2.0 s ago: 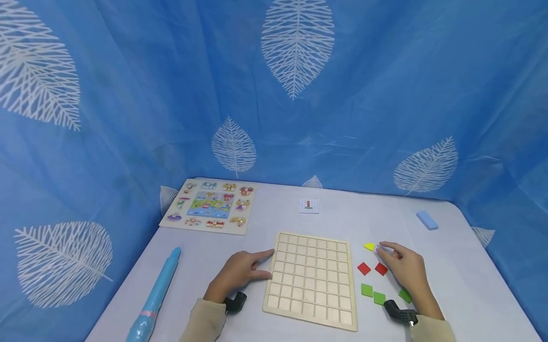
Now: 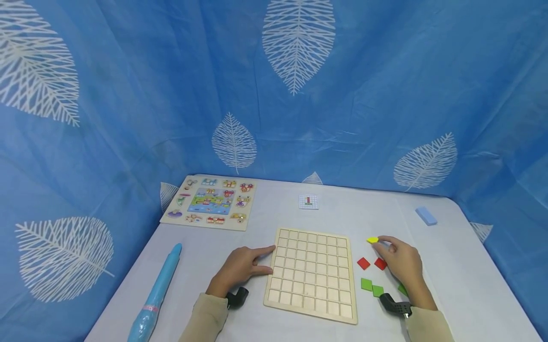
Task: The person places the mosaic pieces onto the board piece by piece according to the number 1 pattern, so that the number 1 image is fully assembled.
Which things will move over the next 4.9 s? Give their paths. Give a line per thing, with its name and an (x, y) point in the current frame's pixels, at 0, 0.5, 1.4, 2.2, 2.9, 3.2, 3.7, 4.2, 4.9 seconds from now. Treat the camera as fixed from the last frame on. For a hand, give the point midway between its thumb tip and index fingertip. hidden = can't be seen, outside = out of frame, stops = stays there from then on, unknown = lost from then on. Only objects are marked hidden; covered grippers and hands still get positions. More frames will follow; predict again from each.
yellow triangular mosaic piece: (372, 240) (373, 239) (345, 233) (318, 237) (304, 244) stops
right hand: (380, 243) (381, 242) (352, 237) (323, 239) (308, 245) stops

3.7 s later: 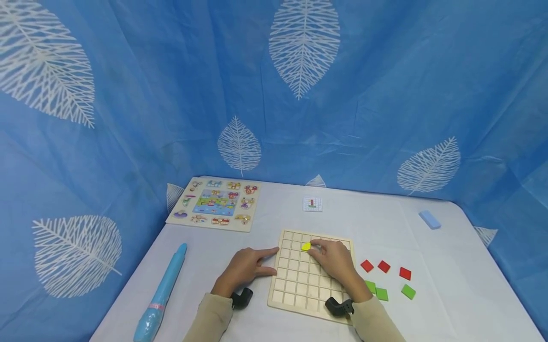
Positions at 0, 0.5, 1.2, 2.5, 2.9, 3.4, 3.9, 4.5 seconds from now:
right hand: (310, 247) (310, 248) (311, 248) (376, 267) (375, 268) (375, 269) (372, 270) (367, 264)

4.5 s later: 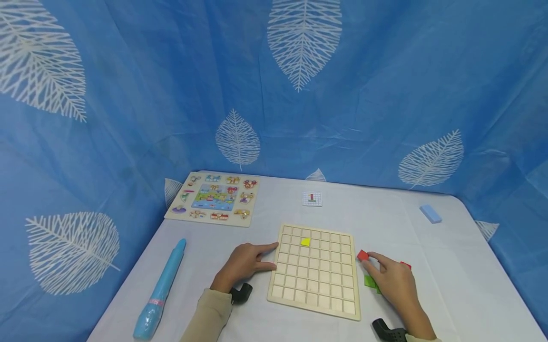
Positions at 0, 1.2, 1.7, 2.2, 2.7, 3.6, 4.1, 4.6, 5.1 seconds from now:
red square mosaic piece: (363, 256) (333, 245) (318, 243) (315, 243) (315, 242) (313, 231) stops
wooden grid mosaic board: (314, 269) (314, 269) (314, 269) (314, 269) (314, 269) (314, 255) stops
right hand: (368, 259) (338, 246) (322, 244) (318, 245) (317, 244) (316, 232) (338, 232) (381, 254) (389, 263)

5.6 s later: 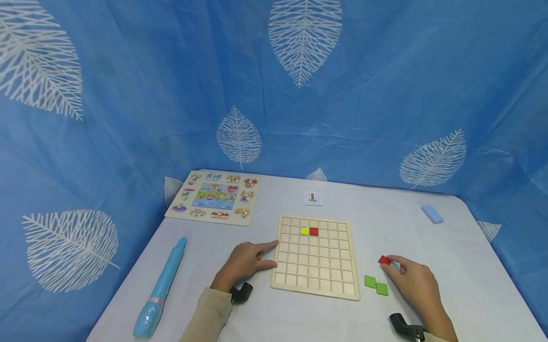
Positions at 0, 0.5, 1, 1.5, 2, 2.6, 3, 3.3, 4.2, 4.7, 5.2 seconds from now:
red square mosaic piece: (384, 260) (384, 255) (374, 248) (346, 241) (322, 240) (318, 238) stops
right hand: (389, 265) (388, 259) (378, 251) (349, 244) (323, 242) (318, 240) (316, 241) (316, 241) (315, 243) (327, 240) (384, 242)

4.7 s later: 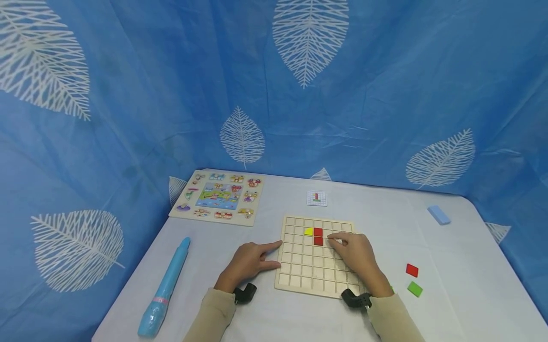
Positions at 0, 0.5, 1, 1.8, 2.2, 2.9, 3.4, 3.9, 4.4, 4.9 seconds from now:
red square mosaic piece: (412, 270) (412, 270) (412, 270) (412, 270) (410, 269) (407, 267) (391, 262) (374, 256) (350, 248) (328, 245)
right hand: (331, 241) (390, 243) (422, 268) (424, 274) (422, 275) (417, 272) (400, 268) (382, 262) (356, 252) (334, 250)

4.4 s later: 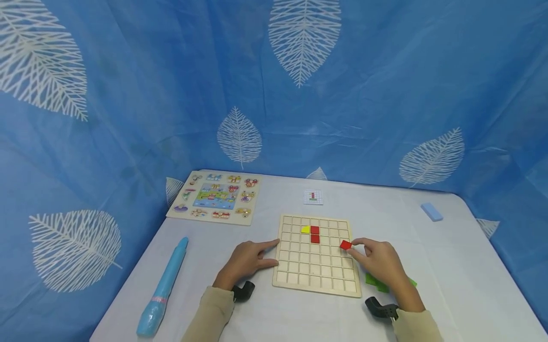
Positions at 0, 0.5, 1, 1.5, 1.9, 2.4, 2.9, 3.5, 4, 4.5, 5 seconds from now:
red square mosaic piece: (346, 245) (324, 243) (317, 246) stops
right hand: (352, 249) (331, 247) (322, 250) (320, 251) (320, 251) (320, 250) (321, 250) (338, 249) (370, 263) (397, 276) (422, 287)

